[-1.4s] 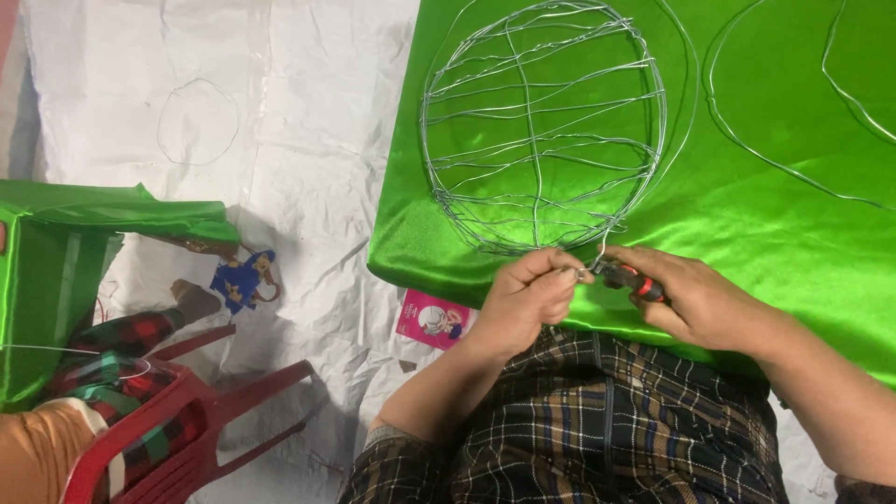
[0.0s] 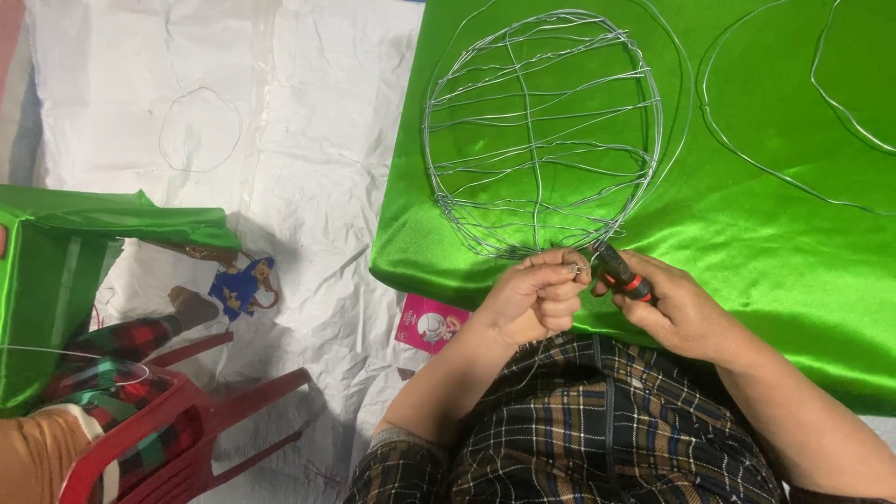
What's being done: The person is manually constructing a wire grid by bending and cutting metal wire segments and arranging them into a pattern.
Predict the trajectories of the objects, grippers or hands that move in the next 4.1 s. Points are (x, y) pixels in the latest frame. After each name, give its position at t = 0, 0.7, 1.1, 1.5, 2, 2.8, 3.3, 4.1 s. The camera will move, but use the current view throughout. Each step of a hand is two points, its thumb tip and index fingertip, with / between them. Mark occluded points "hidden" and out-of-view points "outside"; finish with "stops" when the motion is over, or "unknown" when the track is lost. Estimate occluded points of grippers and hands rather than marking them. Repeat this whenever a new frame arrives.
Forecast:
red and black pliers: (623, 273) (623, 269) (625, 265) (640, 253) (637, 251) (635, 247) (634, 249) (643, 256)
left hand: (573, 273)/(581, 280) (564, 263)/(583, 261) (566, 263)/(579, 260) (564, 263)/(579, 263) (569, 264)/(581, 258) (566, 258)/(577, 251) (568, 258)/(579, 253) (575, 264)/(586, 258)
right hand: (620, 301)/(602, 291) (620, 291)/(614, 246) (627, 295)/(609, 275) (636, 280)/(618, 276) (633, 279)/(622, 240) (630, 282)/(638, 218) (633, 285)/(636, 223) (639, 286)/(632, 275)

